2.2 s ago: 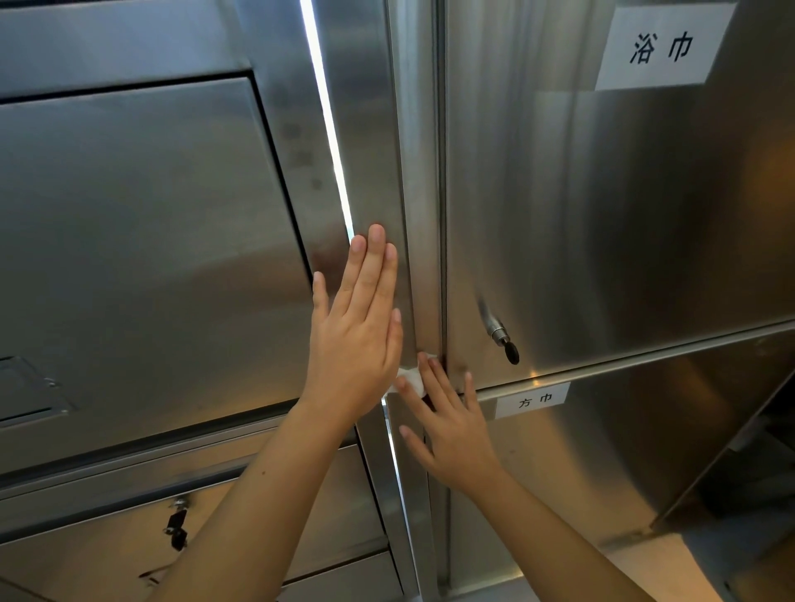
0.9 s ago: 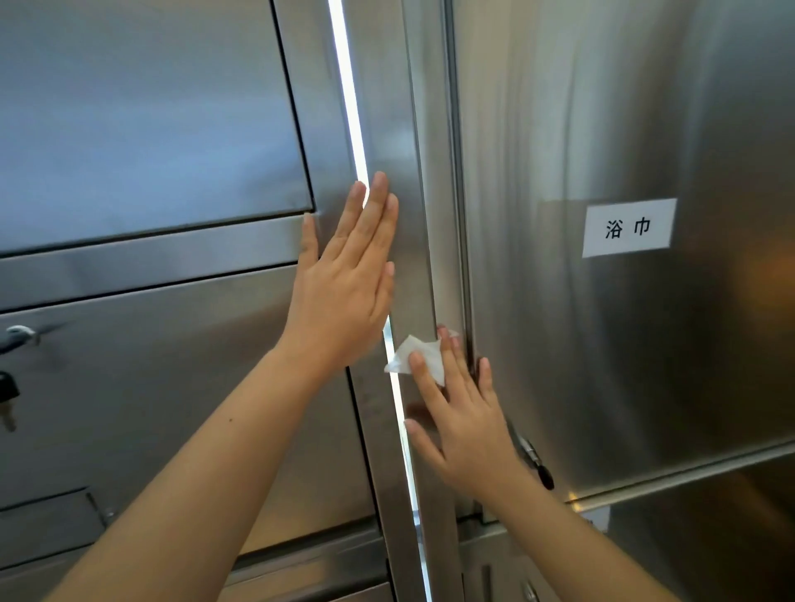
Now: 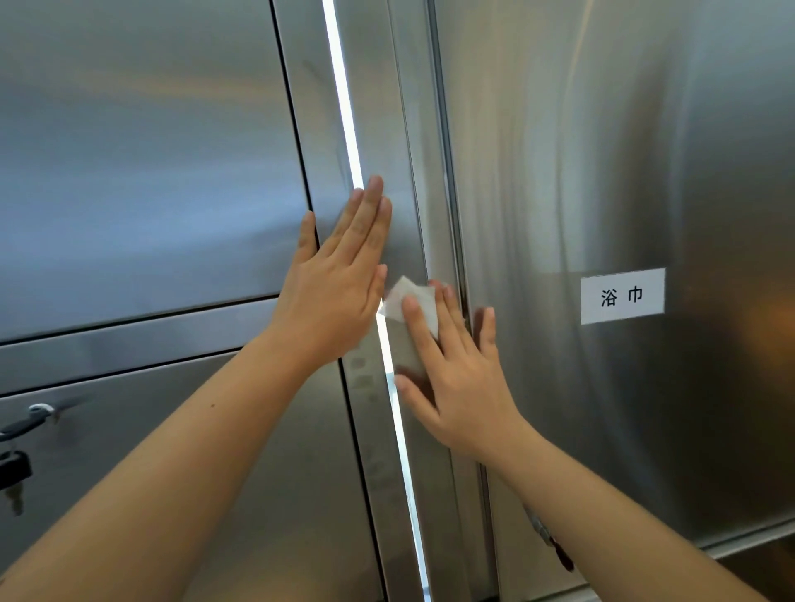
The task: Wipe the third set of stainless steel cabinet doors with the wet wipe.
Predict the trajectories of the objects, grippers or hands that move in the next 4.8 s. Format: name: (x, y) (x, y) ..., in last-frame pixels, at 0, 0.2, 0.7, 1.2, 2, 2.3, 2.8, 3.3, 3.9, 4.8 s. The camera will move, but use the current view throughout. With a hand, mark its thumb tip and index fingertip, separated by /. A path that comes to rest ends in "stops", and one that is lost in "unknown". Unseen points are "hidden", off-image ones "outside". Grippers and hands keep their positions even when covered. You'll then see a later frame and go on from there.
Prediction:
white wet wipe: (416, 304) (422, 333) (425, 341) (423, 316) (411, 262) (390, 138) (380, 62) outside outside outside
left hand: (379, 258)/(379, 189) (375, 258)/(377, 189) (376, 259)/(377, 190) (376, 261)/(378, 189) (366, 199)/(359, 124) (363, 153)/(350, 71) (368, 152)/(354, 73) (367, 167)/(355, 103) (366, 172)/(355, 104) (364, 195)/(355, 131)
right hand: (396, 366)/(415, 291) (406, 387)/(424, 320) (417, 384)/(429, 335) (394, 382)/(419, 311) (402, 331)/(411, 255) (379, 225)/(388, 129) (369, 153)/(379, 49) (365, 75)/outside outside (359, 43)/outside

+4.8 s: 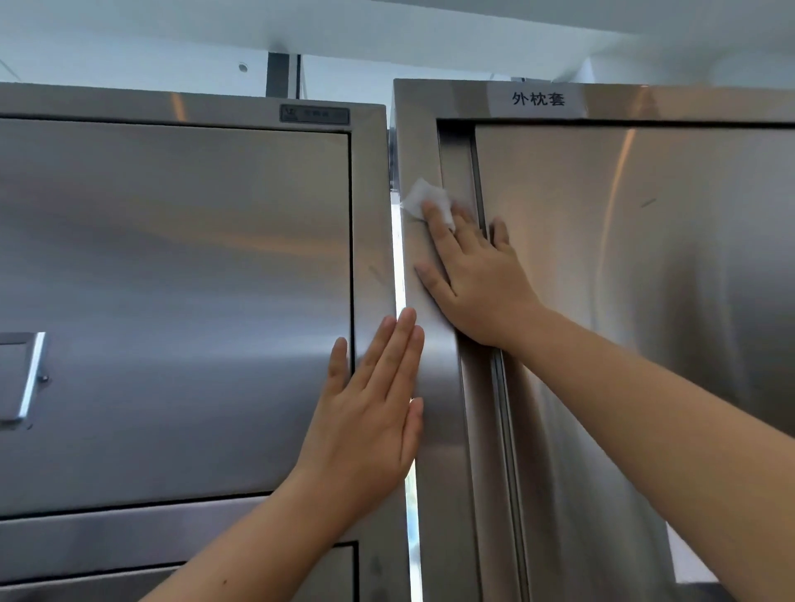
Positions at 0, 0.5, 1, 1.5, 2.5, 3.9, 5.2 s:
white wet wipe: (430, 204) (441, 321) (450, 441) outside outside outside outside
left hand: (411, 394)/(408, 329) (412, 458)/(412, 387) (423, 540)/(415, 456) outside/(422, 546) outside outside outside
right hand: (419, 259)/(430, 195) (429, 383)/(439, 318) (441, 517)/(451, 436) outside/(467, 590) outside outside outside

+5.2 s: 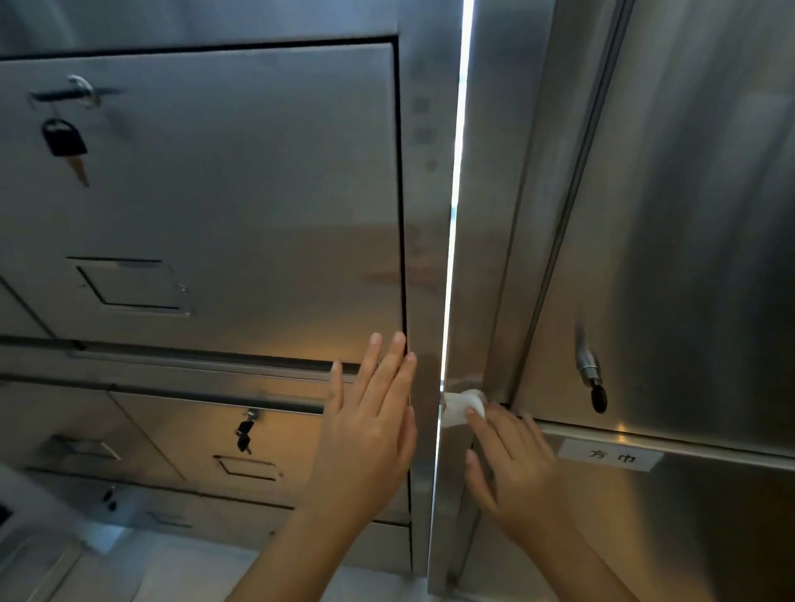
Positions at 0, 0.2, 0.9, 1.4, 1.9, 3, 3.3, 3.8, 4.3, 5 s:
white wet wipe: (462, 406) (434, 400) (214, 454) outside outside outside outside outside outside outside
left hand: (406, 406)/(407, 354) (381, 419)/(379, 378) (137, 531)/(153, 478) outside outside outside outside outside outside outside
right hand: (476, 436)/(472, 412) (446, 430)/(442, 403) (215, 491)/(235, 452) outside outside outside outside outside outside outside

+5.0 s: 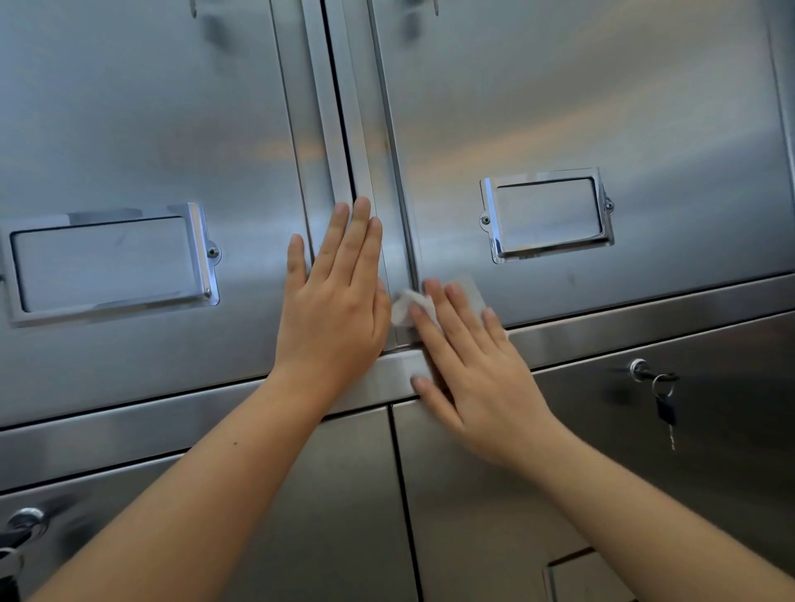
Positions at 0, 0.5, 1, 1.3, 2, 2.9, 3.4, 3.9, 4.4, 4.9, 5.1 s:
white wet wipe: (440, 305) (440, 291) (423, 214) (416, 172) (407, 77) outside outside outside hidden hidden hidden
left hand: (375, 274)/(367, 215) (375, 273)/(368, 215) (367, 242)/(360, 186) (355, 160)/(346, 87) (352, 144)/(339, 56) (354, 153)/(341, 95) (353, 157)/(340, 95) (349, 158)/(338, 99) (348, 166)/(341, 109) stops
right hand: (417, 368)/(420, 299) (413, 353)/(424, 278) (399, 284)/(415, 199) (386, 242)/(403, 152) (380, 152)/(387, 53) (355, 6)/outside (312, 7)/outside (303, 9)/outside (313, 30)/outside (297, 18)/outside (297, 38)/outside

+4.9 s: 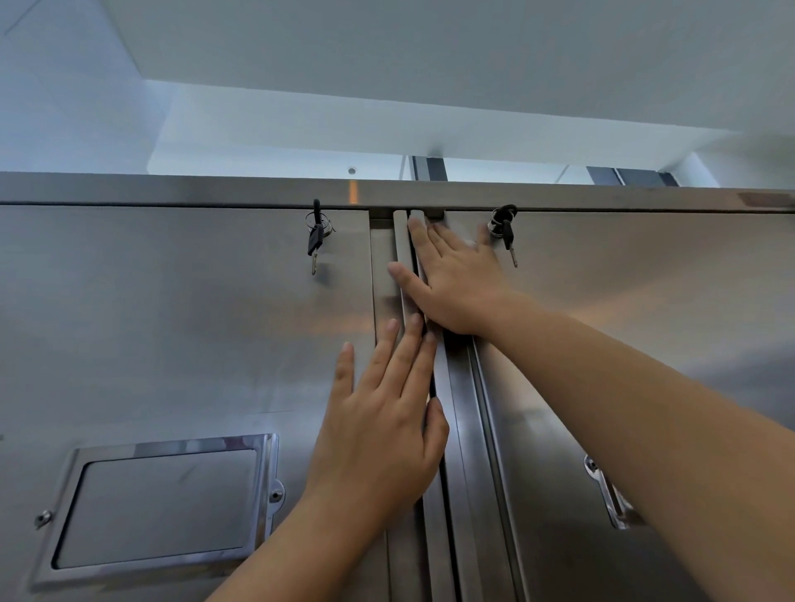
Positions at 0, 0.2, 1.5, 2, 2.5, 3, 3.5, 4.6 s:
white wet wipe: hidden hidden (497, 418) (511, 513) (513, 535) (533, 583) (515, 601) (508, 548)
left hand: (433, 399)/(423, 338) (434, 397)/(423, 336) (421, 524)/(408, 438) (410, 555)/(415, 465) stops
right hand: (391, 264)/(413, 212) (390, 278)/(417, 223) (414, 482)/(447, 378) outside/(454, 492) outside/(450, 509) outside/(474, 563) outside/(459, 592) outside/(481, 567)

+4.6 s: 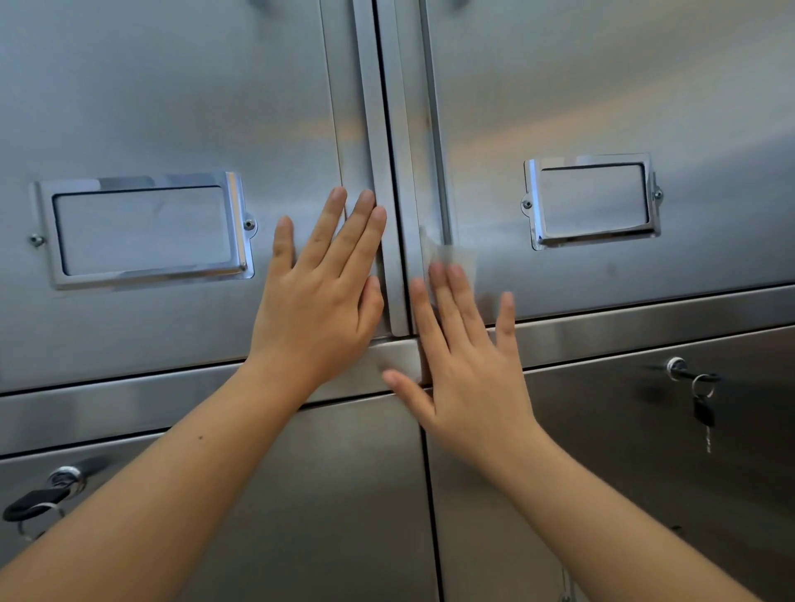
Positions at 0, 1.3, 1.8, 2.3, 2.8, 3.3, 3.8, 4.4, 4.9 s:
white wet wipe: (447, 262) (463, 276) (440, 299) (438, 301) (427, 305) (424, 309) (404, 219) (384, 79) (381, 44)
left hand: (371, 267)/(372, 205) (371, 269)/(373, 206) (371, 267)/(373, 204) (356, 262)/(354, 195) (339, 259)/(331, 186) (338, 266)/(330, 194) (329, 210)/(317, 141) (325, 153)/(308, 89) (324, 154)/(306, 92)
right hand: (386, 355)/(425, 279) (456, 363)/(468, 293) (432, 369)/(430, 300) (402, 385)/(407, 301) (390, 395)/(388, 309) (395, 396)/(393, 310) (385, 306)/(371, 223) (365, 169)/(350, 70) (360, 136)/(349, 32)

